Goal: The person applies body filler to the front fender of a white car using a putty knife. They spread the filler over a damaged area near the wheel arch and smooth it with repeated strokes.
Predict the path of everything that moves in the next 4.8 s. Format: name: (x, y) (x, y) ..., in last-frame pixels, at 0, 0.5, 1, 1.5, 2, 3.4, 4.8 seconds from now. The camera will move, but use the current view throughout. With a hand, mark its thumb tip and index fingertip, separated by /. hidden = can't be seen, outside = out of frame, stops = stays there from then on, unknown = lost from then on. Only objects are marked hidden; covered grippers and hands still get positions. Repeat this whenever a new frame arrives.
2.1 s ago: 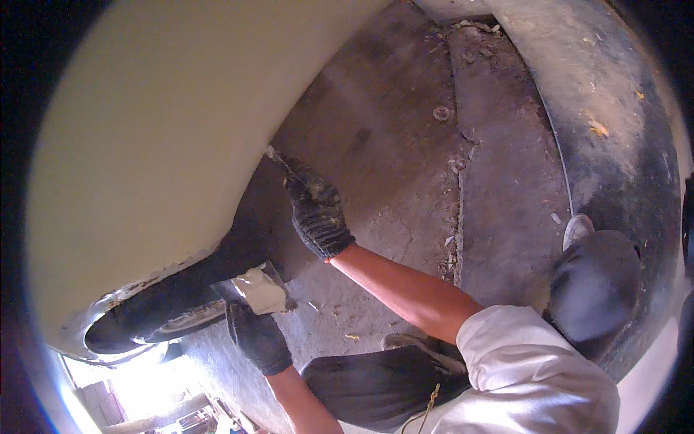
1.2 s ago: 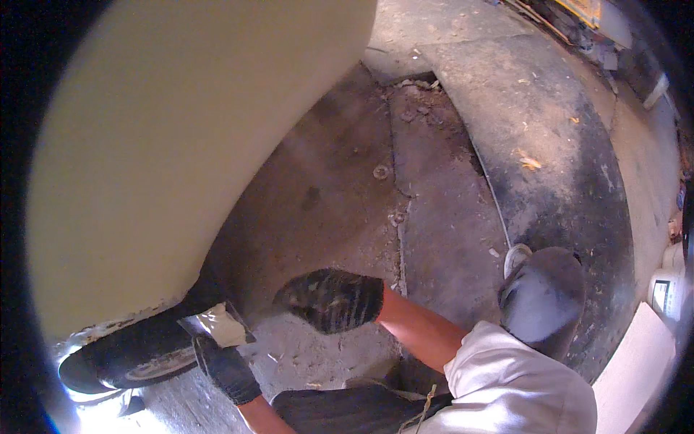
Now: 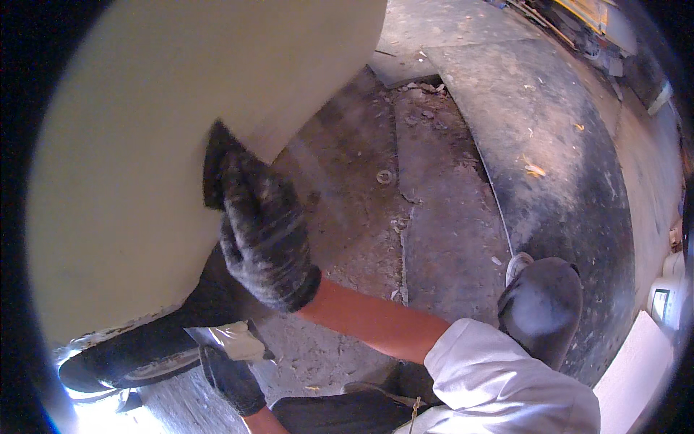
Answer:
dark metal putty spreader: (218, 165) (193, 263) (261, 268) (313, 256) (285, 175) (348, 160) outside
wide steel blade with filler: (230, 342) (210, 365) (160, 272) (250, 248) (200, 308) (168, 323) (190, 334)
left hand: (230, 358)/(213, 347) (209, 376)/(189, 366) (154, 359)/(138, 305) (229, 332)/(196, 289) (192, 351)/(162, 304) (158, 379)/(142, 329) (176, 379)/(157, 349)
right hand: (233, 218)/(231, 157) (218, 286)/(192, 258) (287, 295)/(280, 264) (325, 267)/(364, 239) (296, 215)/(325, 204) (383, 153)/(397, 114) outside

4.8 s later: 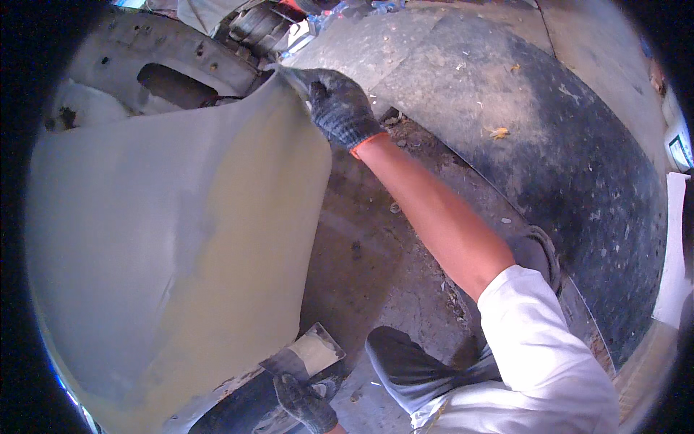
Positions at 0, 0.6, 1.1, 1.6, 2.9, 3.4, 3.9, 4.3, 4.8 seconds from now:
dark metal putty spreader: (297, 82) (259, 131) (283, 228) (295, 278) (278, 102) (223, 197) (222, 292) (314, 92) (302, 87)
wide steel blade with filler: (304, 355) (300, 361) (254, 321) (260, 279) (279, 346) (272, 359) (254, 383) (253, 384) (269, 389)
left hand: (301, 387)/(283, 374) (290, 387)/(275, 377) (257, 364)/(242, 342) (270, 328)/(243, 302) (272, 378)/(254, 366) (255, 390)/(247, 375) (252, 412)/(245, 397) (244, 421)/(234, 399) (267, 416)/(250, 407)
right hand: (304, 86)/(300, 77) (272, 159)/(272, 128) (317, 242)/(293, 223) (326, 305)/(290, 297) (291, 117)/(276, 91) (245, 227)/(219, 183) (235, 306)/(205, 287) (317, 79)/(314, 68) (305, 96)/(297, 77)

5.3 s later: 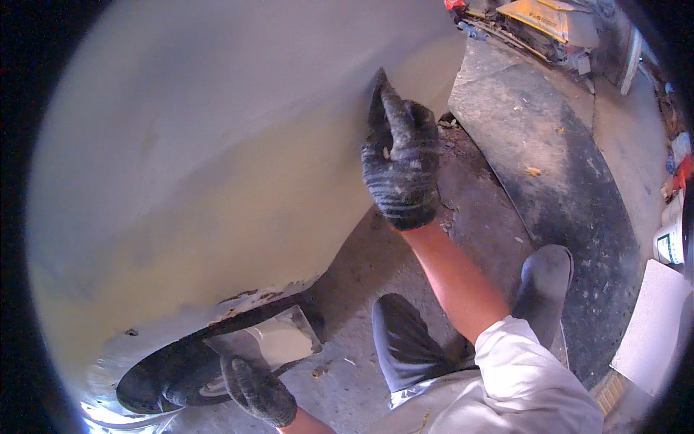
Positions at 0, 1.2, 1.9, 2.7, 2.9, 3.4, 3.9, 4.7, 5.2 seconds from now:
dark metal putty spreader: (380, 100) (302, 270) (446, 131) (456, 45) (451, 52) (379, 100) (288, 202) (311, 264) (403, 140)
wide steel blade with filler: (266, 340) (264, 336) (319, 282) (300, 317) (294, 320) (273, 346) (260, 359) (284, 340) (280, 308)
left hand: (250, 372)/(233, 360) (242, 370)/(227, 352) (307, 318)/(285, 297) (281, 348)/(259, 333) (269, 346)/(251, 330) (255, 369)/(236, 358) (245, 383)/(230, 370) (257, 356)/(239, 341) (292, 334)/(252, 324)
right hand: (382, 139)/(388, 84) (297, 300)/(286, 265) (464, 132)/(452, 114) (459, 45)/(456, 34) (448, 70)/(456, 45) (376, 141)/(389, 79) (304, 238)/(296, 193) (331, 293)/(321, 271) (424, 171)/(414, 139)

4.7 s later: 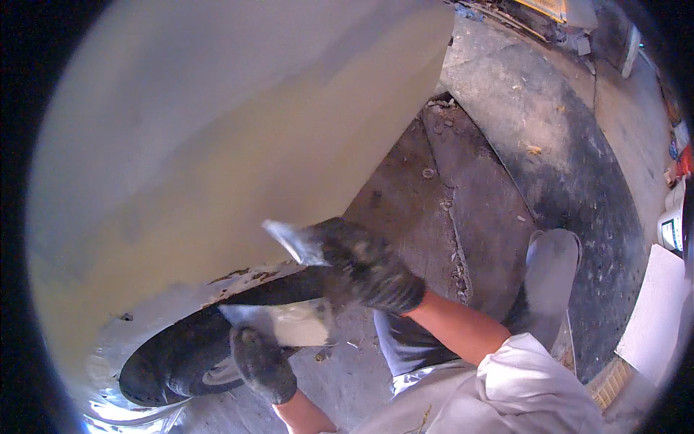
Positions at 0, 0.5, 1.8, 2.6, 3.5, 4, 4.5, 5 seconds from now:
dark metal putty spreader: (299, 242) (390, 113) (451, 31) (443, 49) (345, 159) (301, 224) (297, 266) (335, 288)
wide steel blade with filler: (280, 323) (273, 290) hidden hidden (261, 354) (263, 370) (277, 354) (287, 330)
left hand: (253, 340)/(236, 326) (285, 316)/(244, 307) unknown
right hand: (321, 272)/(308, 248) (414, 145)/(401, 112) (456, 30)/(450, 22) (444, 66)/(446, 50) (347, 195)/(355, 153) (311, 252)/(303, 220) (326, 275)/(310, 253) (364, 284)/(355, 269)

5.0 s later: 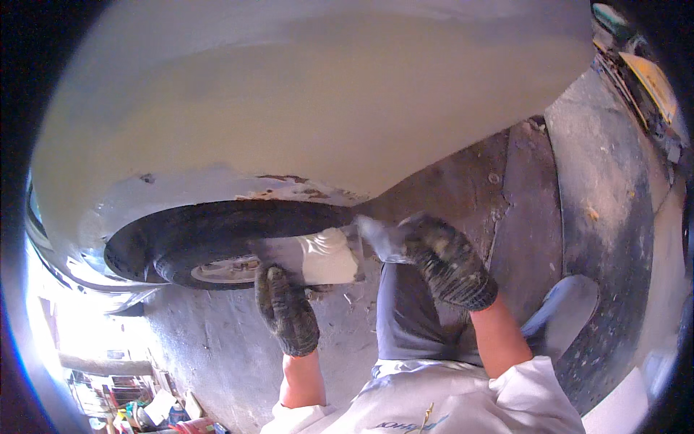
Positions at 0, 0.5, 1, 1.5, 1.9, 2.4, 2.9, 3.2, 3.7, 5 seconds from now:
dark metal putty spreader: (382, 239) (399, 237) (446, 184) (446, 234) (402, 229) (330, 116) (114, 123) (130, 195) (121, 181) (211, 276)
wide steel blade with filler: (310, 258) (352, 248) (371, 261) (363, 239) (348, 222) (276, 268) (273, 279) (274, 278) (276, 279) (213, 254)
left hand: (281, 284)/(268, 263) (335, 286)/(318, 265) (341, 281)/(327, 253) (324, 263)/(311, 238) (337, 259)/(322, 239) (256, 295)/(248, 284) (257, 302)/(253, 291) (257, 302)/(253, 290) (259, 302)/(254, 291) (214, 297)/(205, 284)
right hand: (412, 249)/(410, 230) (408, 237)/(414, 229) (454, 208)/(452, 202) (468, 243)/(454, 223) (417, 271)/(386, 255) (349, 110)/(356, 86) (150, 136)/(124, 117) (157, 181)/(129, 167) (154, 186)/(128, 169) (248, 284)/(206, 271)

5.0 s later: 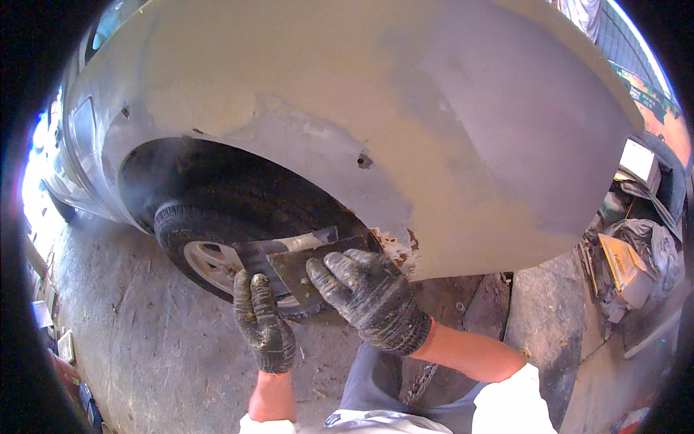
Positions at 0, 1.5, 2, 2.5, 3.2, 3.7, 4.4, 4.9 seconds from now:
dark metal putty spreader: (309, 271) (326, 70) (447, 73) (362, 56) (441, 37) (312, 96) (408, 41) (441, 28)
wide steel blade with filler: (284, 250) (286, 185) stops
left hand: (257, 288)/(247, 269) (269, 196)/(260, 171) (267, 193)/(260, 168) (263, 194)/(258, 172) stops
right hand: (341, 296)/(318, 264) (349, 111)/(344, 70) (436, 104)/(433, 73) (377, 101)/(381, 64) (445, 83)/(454, 52) (330, 141)/(331, 95) (420, 87)/(427, 52) (447, 67)/(450, 42)

